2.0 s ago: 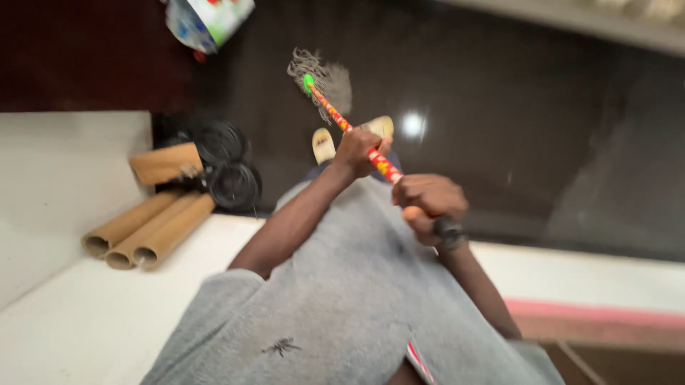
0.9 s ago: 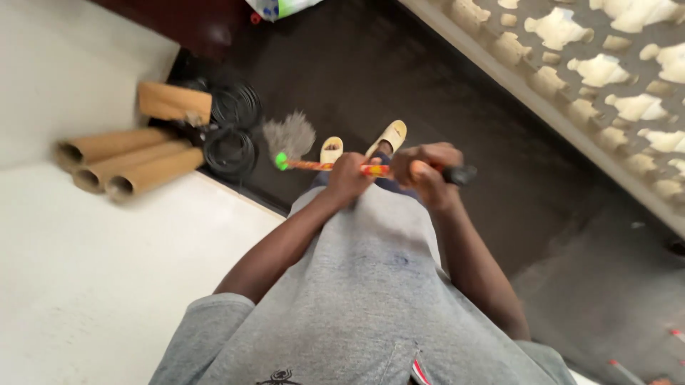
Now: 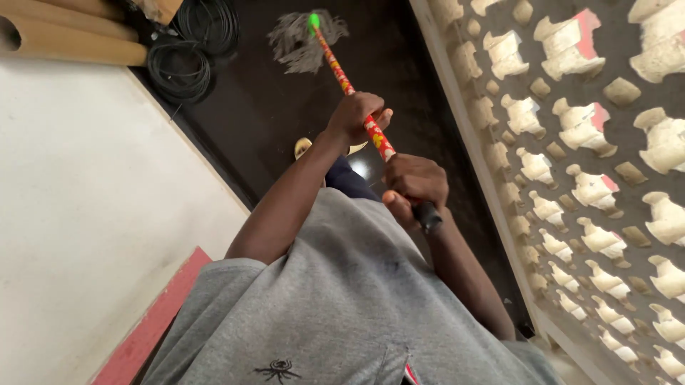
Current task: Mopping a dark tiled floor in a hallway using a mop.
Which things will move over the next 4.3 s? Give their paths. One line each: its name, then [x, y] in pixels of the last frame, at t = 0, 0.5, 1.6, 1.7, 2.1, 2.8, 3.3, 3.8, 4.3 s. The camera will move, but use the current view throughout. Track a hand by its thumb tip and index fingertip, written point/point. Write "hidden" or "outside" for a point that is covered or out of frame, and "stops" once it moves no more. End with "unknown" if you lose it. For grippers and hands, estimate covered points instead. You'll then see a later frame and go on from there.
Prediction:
string mop with red patterned handle: [346, 86] [283, 158] [394, 195] [445, 197] [566, 189] [418, 214] [347, 264] [392, 311] [458, 338]
left hand: [390, 111]/[371, 117] [345, 157]/[326, 166] [422, 187]/[415, 185] [462, 200]/[455, 193] [525, 205]/[523, 196] [426, 213]/[409, 213] [366, 238]/[351, 250] [406, 251]/[395, 262] [462, 274]/[441, 279]
right hand: [383, 191]/[399, 197] [342, 246]/[360, 239] [403, 294]/[422, 288] [452, 301]/[467, 292] [538, 256]/[537, 250] [462, 270]/[476, 257] [401, 314]/[408, 306] outside outside

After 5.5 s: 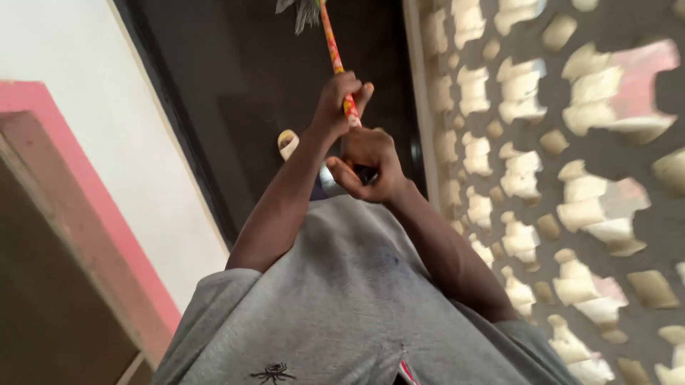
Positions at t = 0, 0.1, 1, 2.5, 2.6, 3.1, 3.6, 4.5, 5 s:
string mop with red patterned handle: [337, 64] [354, 61] [258, 110] [402, 196] [399, 206] [281, 252] [206, 278] [398, 275] [356, 304]
left hand: [369, 80]/[354, 88] [386, 83]/[366, 95] [326, 129]/[310, 148] [434, 207]/[418, 209] [433, 217]/[419, 217] [341, 243]/[328, 244] [257, 256]/[248, 266] [412, 277]/[401, 272] [396, 293]/[382, 286]
right hand: [330, 158]/[361, 174] [349, 153]/[377, 168] [277, 201]/[305, 206] [406, 291]/[424, 288] [408, 303]/[422, 296] [313, 354]/[329, 342] [240, 356]/[256, 347] [368, 350]/[383, 348] [415, 381]/[413, 363]

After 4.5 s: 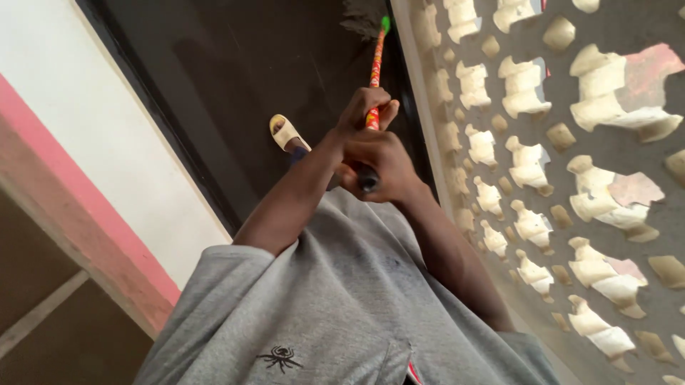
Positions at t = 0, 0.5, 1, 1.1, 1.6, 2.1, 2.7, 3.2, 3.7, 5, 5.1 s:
string mop with red patterned handle: [375, 81] [326, 129] [279, 162] [291, 158] [434, 140] [348, 216] [269, 260] [398, 259] [474, 254] [472, 281] [472, 289]
left hand: [398, 105]/[385, 109] [383, 140]/[365, 139] [323, 161]/[318, 163] [339, 149]/[329, 157] [484, 147]/[456, 149] [403, 202]/[386, 206] [312, 236]/[303, 244] [428, 238]/[413, 242] [495, 241]/[477, 242] [492, 266]/[470, 264] [491, 276]/[473, 272]
right hand: [345, 169]/[365, 167] [406, 171]/[405, 169] [359, 188]/[357, 189] [380, 183]/[377, 185] [498, 208]/[503, 214] [425, 297]/[427, 285] [329, 306]/[340, 305] [441, 377]/[455, 355] [541, 357]/[533, 339] [500, 365]/[512, 363] [498, 376]/[503, 369]

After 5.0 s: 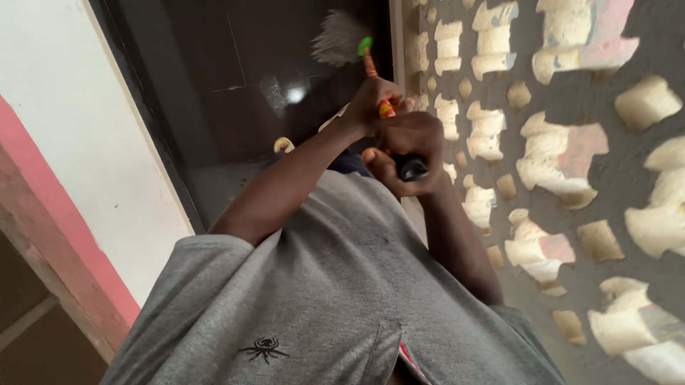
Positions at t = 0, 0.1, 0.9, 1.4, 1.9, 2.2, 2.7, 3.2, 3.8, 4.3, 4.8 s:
string mop with red patterned handle: [371, 73] [371, 87] [178, 176] [189, 194] [367, 160] [403, 149] [270, 186] [275, 130] [169, 5] outside outside
left hand: [412, 101]/[389, 109] [410, 118]/[391, 122] [256, 168]/[243, 177] [256, 189]/[243, 198] [431, 173]/[413, 177] [460, 172]/[456, 170] [315, 182]/[307, 176] [350, 138]/[327, 133] [303, 60]/[272, 67] outside outside
right hand: [372, 149]/[395, 166] [366, 163]/[381, 177] [211, 246]/[235, 237] [236, 255]/[257, 254] [415, 241]/[422, 242] [490, 219]/[486, 218] [339, 193]/[336, 193] [364, 162]/[369, 163] [235, 176]/[309, 163] [185, 43]/[206, 30] outside

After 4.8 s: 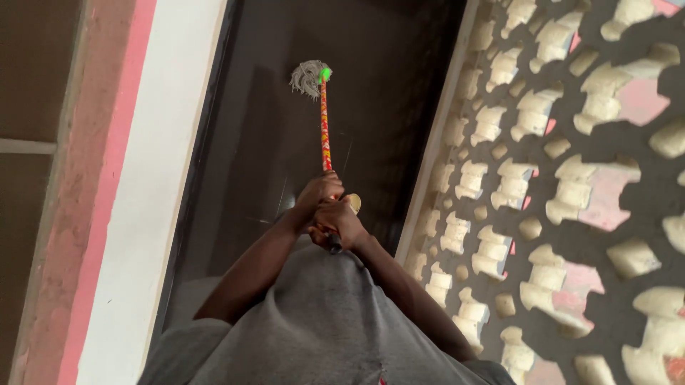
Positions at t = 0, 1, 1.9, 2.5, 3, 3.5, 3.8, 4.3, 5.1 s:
string mop with red patterned handle: [325, 153] outside outside outside outside outside outside outside outside
left hand: [347, 203]/[331, 204] [330, 31]/[318, 29] outside outside outside outside outside outside outside
right hand: [311, 232]/[326, 231] [280, 13]/[295, 17] outside outside outside outside outside outside outside

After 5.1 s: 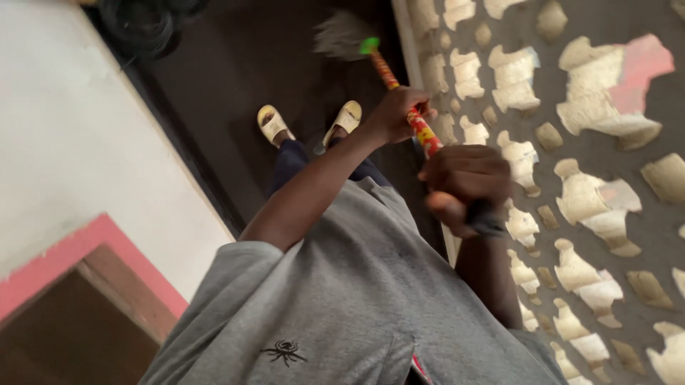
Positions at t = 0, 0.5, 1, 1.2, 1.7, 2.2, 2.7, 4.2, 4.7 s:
string mop with red patterned handle: [393, 86] [341, 110] [227, 179] [235, 193] [307, 215] [310, 237] [279, 242] [395, 303] [310, 317]
left hand: [434, 111]/[417, 113] [402, 123]/[375, 135] [278, 165]/[266, 172] [289, 184]/[280, 181] [362, 201]/[349, 202] [353, 223]/[341, 224] [318, 217]/[309, 219] [419, 272]/[403, 276] [334, 282]/[328, 287]
right hand: [442, 201]/[445, 200] [422, 211]/[429, 206] [291, 207]/[300, 209] [299, 226]/[302, 227] [319, 342]/[344, 326] [337, 354]/[353, 339] [347, 292]/[352, 289] [466, 379]/[464, 368] [368, 369]/[367, 363]

